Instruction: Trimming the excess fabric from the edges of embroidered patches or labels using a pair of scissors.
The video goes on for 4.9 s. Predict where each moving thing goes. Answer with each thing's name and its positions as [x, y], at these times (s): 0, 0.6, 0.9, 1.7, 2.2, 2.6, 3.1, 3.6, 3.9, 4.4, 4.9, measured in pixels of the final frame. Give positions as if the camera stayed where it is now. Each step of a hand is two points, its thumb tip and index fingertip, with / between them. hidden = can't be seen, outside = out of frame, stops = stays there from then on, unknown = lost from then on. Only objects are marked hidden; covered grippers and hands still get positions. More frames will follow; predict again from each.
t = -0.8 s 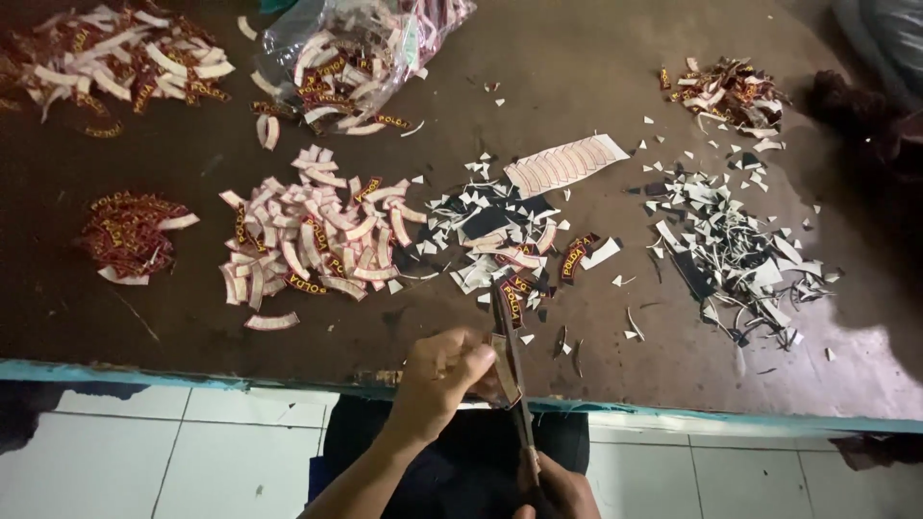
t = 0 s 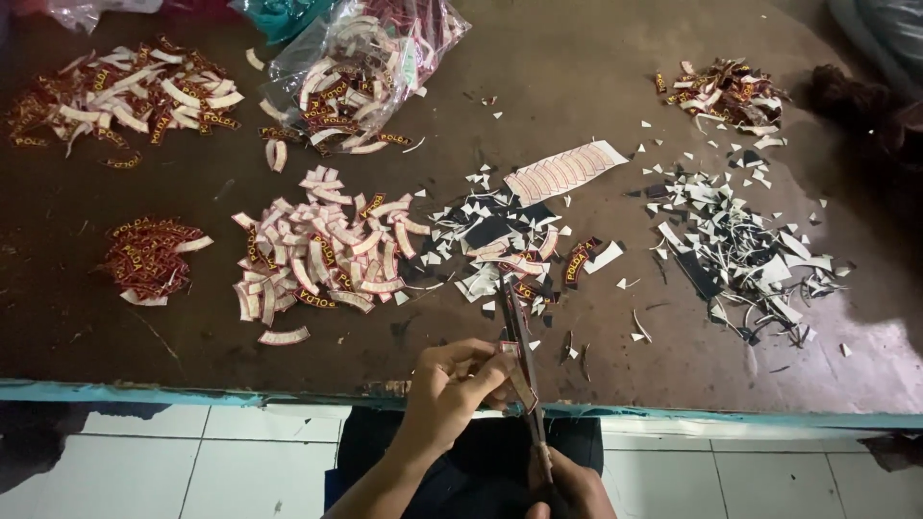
large metal scissors: [534, 408] [529, 406] [532, 404] [606, 407] [582, 406] [572, 404] [556, 402] [546, 409] [546, 410] [533, 412] [535, 419]
curved embroidered POLDA patch: [519, 313] [519, 313] [519, 313] [519, 313] [512, 301] [497, 303] [482, 312] [461, 302] [448, 300] [475, 315] [481, 355]
left hand: [509, 361]/[516, 369] [506, 357]/[516, 362] [499, 357]/[510, 365] [426, 291]/[414, 267] [516, 307]/[495, 314] [495, 305]/[502, 298] [488, 313]/[477, 273] [466, 302]/[461, 294] [467, 312]/[468, 309] [473, 317]/[472, 301] [487, 354]/[496, 347]
right hand: [523, 482]/[528, 485] [505, 470]/[533, 487] [503, 461]/[525, 461] [581, 448]/[567, 456] [555, 460]/[557, 458] [538, 452]/[550, 466] [536, 464]/[545, 454] [542, 481]/[538, 494] [538, 483]/[538, 492] [520, 478]/[523, 483] [529, 491]/[532, 500]

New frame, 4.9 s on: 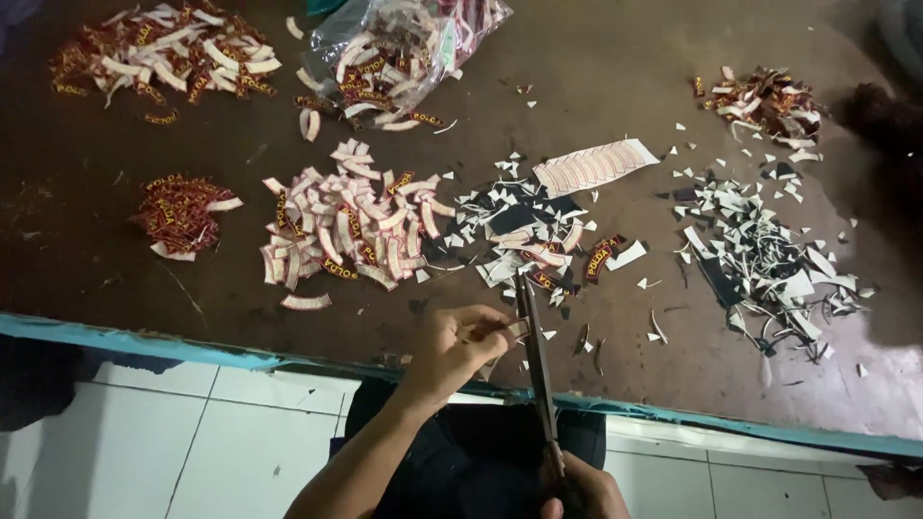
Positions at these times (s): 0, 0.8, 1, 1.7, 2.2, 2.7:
large metal scissors: [545, 408] [542, 409] [544, 408] [568, 402] [533, 412] [532, 403]
curved embroidered POLDA patch: [506, 336] [505, 334] [504, 335] [487, 304] [463, 306] [476, 306]
left hand: [506, 339]/[515, 333] [513, 338]/[523, 334] [509, 339]/[520, 338] [489, 312]/[490, 288] [482, 311]/[473, 307] [490, 327]/[495, 318]
right hand: [535, 477]/[535, 486] [543, 490]/[546, 497] [538, 487]/[547, 498] [553, 479]/[543, 472] [519, 496]/[523, 487] [526, 482]/[534, 496]

